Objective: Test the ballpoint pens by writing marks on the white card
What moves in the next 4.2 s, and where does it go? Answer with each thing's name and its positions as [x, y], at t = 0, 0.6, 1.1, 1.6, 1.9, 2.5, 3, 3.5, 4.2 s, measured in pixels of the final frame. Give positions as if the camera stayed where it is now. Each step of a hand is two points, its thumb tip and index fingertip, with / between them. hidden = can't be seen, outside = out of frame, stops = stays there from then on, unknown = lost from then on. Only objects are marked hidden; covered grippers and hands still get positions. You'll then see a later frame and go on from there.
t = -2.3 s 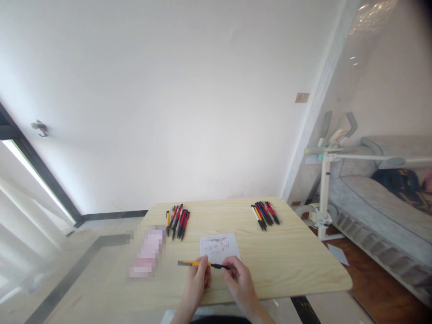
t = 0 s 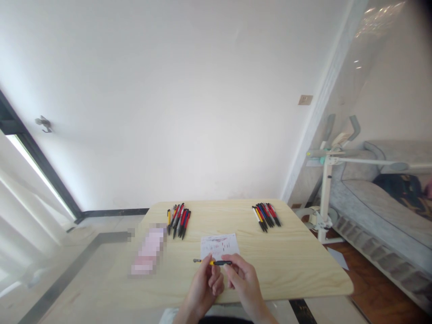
black pen grip section: [223, 263] [224, 262] [227, 260] [228, 259] [229, 259] [230, 259] [231, 258] [237, 254] [239, 248]
right hand: [225, 265]/[221, 261] [226, 264]/[221, 259] [230, 261]/[226, 256] [232, 261]/[228, 257] [232, 261]/[228, 257] [233, 259]/[230, 256] [234, 260]/[231, 255] [241, 256]/[238, 250] [242, 253]/[246, 253]

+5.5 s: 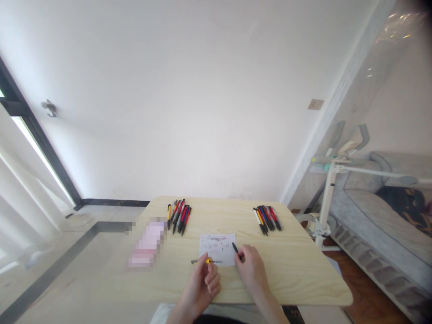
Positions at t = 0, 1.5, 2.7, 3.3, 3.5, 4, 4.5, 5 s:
thin pen ink refill: hidden [217, 262] [221, 266] [221, 265] [221, 265] [221, 266] [221, 264] [231, 262]
right hand: [239, 255]/[240, 259] [239, 252]/[239, 258] [232, 263]/[230, 262] [230, 265]/[228, 272] [230, 266]/[228, 272] [230, 265]/[228, 271] [233, 264]/[233, 268] [253, 264]/[249, 268]

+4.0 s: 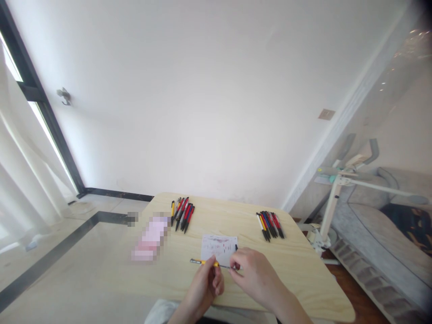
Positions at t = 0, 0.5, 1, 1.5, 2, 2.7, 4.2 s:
yellow pen barrel: [204, 263] [203, 262] [206, 260] [207, 257] [208, 254] [212, 259] [209, 258]
thin pen ink refill: [226, 267] [227, 265] [237, 265] [238, 259] [240, 258] [236, 265] [223, 265]
left hand: [213, 256]/[215, 277] [214, 255]/[214, 276] [213, 253]/[215, 270] [215, 252]/[216, 269] [216, 248]/[218, 264] [221, 253]/[222, 273] [216, 254]/[220, 263]
right hand: [236, 268]/[233, 274] [239, 267]/[238, 271] [259, 270]/[255, 272] [257, 264]/[253, 266] [257, 262]/[255, 266] [251, 272]/[247, 275] [260, 265]/[256, 267]

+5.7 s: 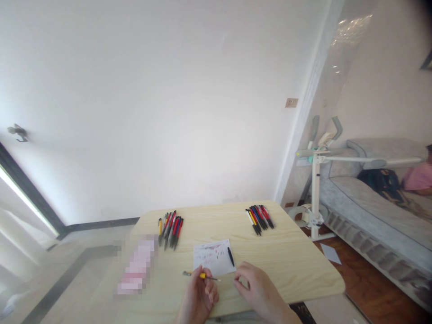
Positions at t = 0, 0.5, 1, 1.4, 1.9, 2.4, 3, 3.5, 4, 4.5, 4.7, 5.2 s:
right hand: [238, 282]/[235, 284] [236, 263]/[233, 266] [230, 257]/[229, 257] [229, 257]/[228, 258] [228, 258]/[228, 260] [227, 257]/[227, 260] [227, 255]/[228, 259] [227, 254]/[228, 257] [226, 254]/[227, 257] [231, 245]/[233, 253] [236, 246]/[238, 257] [236, 251]/[238, 263]

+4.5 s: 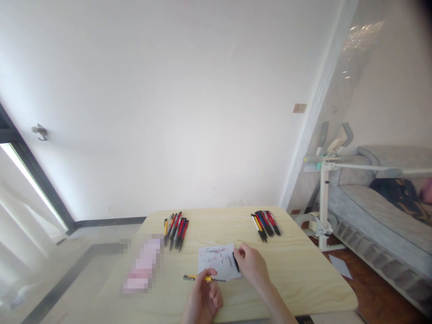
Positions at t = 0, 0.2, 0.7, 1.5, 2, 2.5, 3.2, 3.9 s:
left hand: [208, 269]/[214, 274] [208, 269]/[214, 274] [206, 269]/[211, 279] [207, 263]/[205, 281] [207, 267]/[206, 286] stops
right hand: [238, 249]/[239, 258] [243, 251]/[244, 262] [242, 256]/[244, 268] [243, 258]/[244, 269] [243, 259]/[245, 271] [241, 257]/[243, 270] [220, 279]/[221, 288] [221, 289]/[221, 294]

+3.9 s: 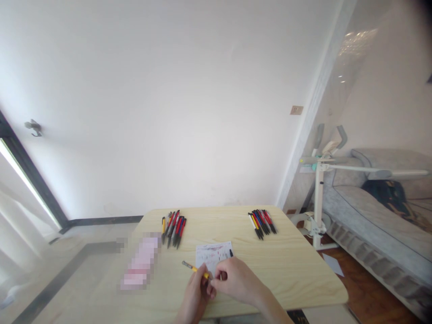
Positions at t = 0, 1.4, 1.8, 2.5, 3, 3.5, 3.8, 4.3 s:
thin pen ink refill: [211, 280] [217, 284] [219, 284] [222, 271] [223, 261] [223, 258] stops
right hand: [218, 284]/[218, 289] [230, 295]/[230, 300] [232, 292]/[232, 298] [232, 280]/[234, 286] [230, 266]/[232, 273] [229, 263]/[229, 269] [229, 261]/[229, 267] [226, 260]/[227, 265]

